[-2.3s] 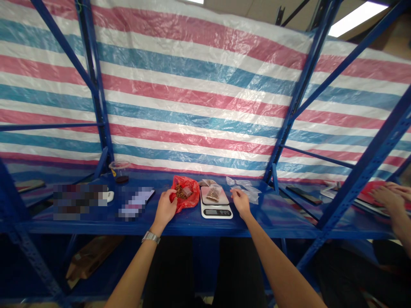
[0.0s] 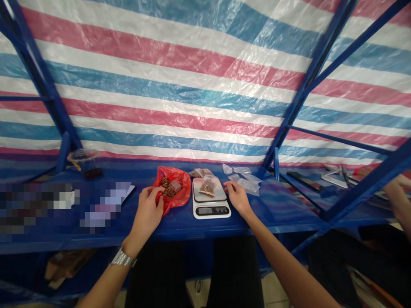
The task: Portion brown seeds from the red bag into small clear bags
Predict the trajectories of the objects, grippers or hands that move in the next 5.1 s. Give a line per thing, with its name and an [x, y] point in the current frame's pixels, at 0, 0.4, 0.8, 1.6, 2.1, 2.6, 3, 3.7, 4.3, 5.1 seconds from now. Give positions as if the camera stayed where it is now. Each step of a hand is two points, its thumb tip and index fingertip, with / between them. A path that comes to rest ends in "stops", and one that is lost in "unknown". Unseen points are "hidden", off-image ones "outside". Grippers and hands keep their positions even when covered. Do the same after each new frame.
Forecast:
small clear bag of brown seeds: [207, 187] [207, 187] [207, 187] [190, 184] [179, 190] [180, 192] [181, 191] [204, 184] [210, 191] [209, 191]
left hand: [161, 196]/[164, 189] [162, 195]/[163, 190] [163, 195]/[163, 190] [187, 189]/[183, 185] [176, 187]/[184, 191] [181, 191]/[185, 191] [183, 195]/[173, 192] [169, 190]/[173, 184] [175, 191]/[180, 190] [169, 190]/[174, 192]
right hand: [229, 184]/[224, 186] [228, 181]/[224, 185] [220, 176]/[218, 181] [188, 166]/[189, 170] [173, 177]/[171, 181] [174, 179]/[173, 184] [177, 177]/[175, 181] [208, 169]/[209, 175] [223, 182]/[220, 184] [227, 181]/[225, 182]

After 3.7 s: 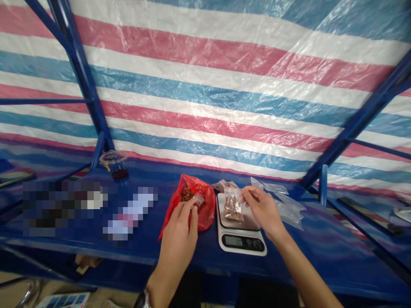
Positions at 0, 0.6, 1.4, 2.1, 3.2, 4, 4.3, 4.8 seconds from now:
small clear bag of brown seeds: [234, 206] [239, 214] [237, 213] [237, 213] [237, 213] [237, 213] [238, 213] [226, 215]
left hand: [194, 209]/[198, 201] [200, 212]/[206, 210] [194, 208]/[198, 210] [194, 207]/[197, 209] [193, 209]/[197, 211] [194, 210]/[198, 208] [192, 208]/[197, 205] [212, 211]/[218, 210]
right hand: [242, 189]/[240, 194] [257, 206]/[251, 206] [263, 206]/[257, 204] [263, 206]/[257, 204] [256, 206]/[250, 205] [258, 205]/[252, 204] [254, 207]/[250, 206] [229, 191]/[225, 191]

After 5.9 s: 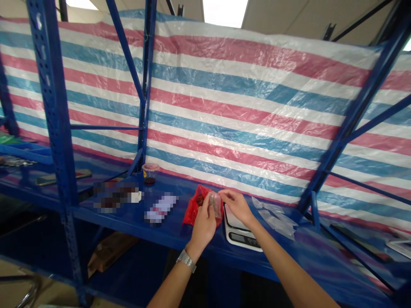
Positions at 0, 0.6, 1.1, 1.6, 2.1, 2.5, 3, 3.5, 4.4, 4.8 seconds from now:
small clear bag of brown seeds: [215, 204] [243, 219] [243, 219] [243, 219] [243, 219] [243, 219] [243, 219] [245, 221] [216, 208] [211, 203]
left hand: [213, 205]/[210, 195] [204, 201]/[204, 195] [206, 205]/[205, 198] [207, 205]/[206, 200] [206, 206]/[206, 201] [205, 206]/[206, 201] [204, 205]/[205, 201] [204, 207]/[206, 201] [216, 195]/[216, 197] [212, 193]/[211, 197]
right hand: [221, 195]/[217, 195] [254, 209]/[251, 208] [265, 212]/[257, 211] [260, 213]/[253, 211] [260, 212]/[253, 211] [261, 212]/[255, 211] [256, 212]/[251, 212] [250, 212]/[248, 215] [224, 199]/[221, 201] [218, 195]/[215, 195]

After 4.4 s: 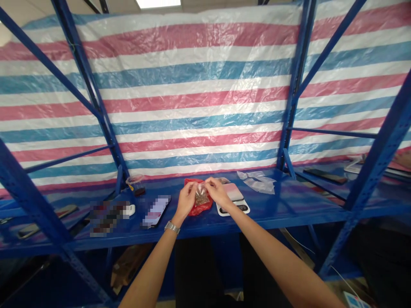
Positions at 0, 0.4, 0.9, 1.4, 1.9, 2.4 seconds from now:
left hand: [197, 184]/[200, 185] [195, 183]/[197, 186] [198, 188]/[199, 188] [194, 188]/[195, 191] stops
right hand: [206, 184]/[205, 187] [201, 182]/[199, 184] [200, 187]/[198, 187] [200, 187]/[198, 188] [199, 188]/[198, 189] [197, 190]/[195, 192]

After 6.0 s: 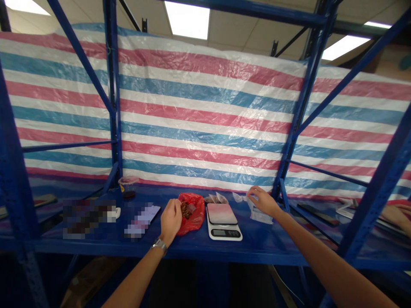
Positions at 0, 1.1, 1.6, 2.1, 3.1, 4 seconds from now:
empty small clear bag: [251, 202] [207, 199] [175, 217] hidden [173, 208] [175, 250]
left hand: [178, 201]/[182, 207] [213, 200]/[210, 197] [183, 212]/[178, 218] unknown
right hand: [250, 196]/[247, 197] [214, 200]/[209, 202] [192, 208]/[192, 206] [194, 214]/[188, 210] [193, 207]/[186, 202] [195, 212]/[190, 206]

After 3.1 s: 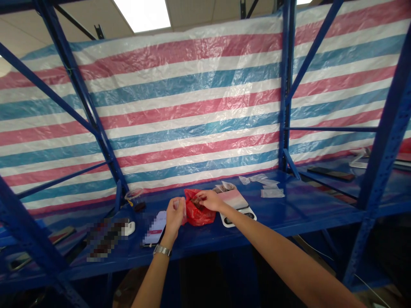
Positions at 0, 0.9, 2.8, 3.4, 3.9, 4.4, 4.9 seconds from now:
red plastic bag of seeds: [199, 208] [198, 210] [200, 213] [198, 217] [196, 215] [197, 210] [199, 206]
empty small clear bag: [181, 210] [194, 248] [193, 198] [193, 202] [180, 199] [192, 218] [181, 205]
left hand: [184, 197]/[182, 199] [185, 220]/[177, 220] [194, 202]/[196, 194] [200, 200]/[198, 199] [186, 194]/[185, 196] [195, 219]/[191, 221] [187, 209]/[186, 205]
right hand: [202, 203]/[194, 199] [206, 207]/[199, 202] [202, 198]/[195, 192] [201, 200]/[190, 200] [204, 199]/[193, 198] [211, 214]/[200, 216] [212, 207]/[210, 205]

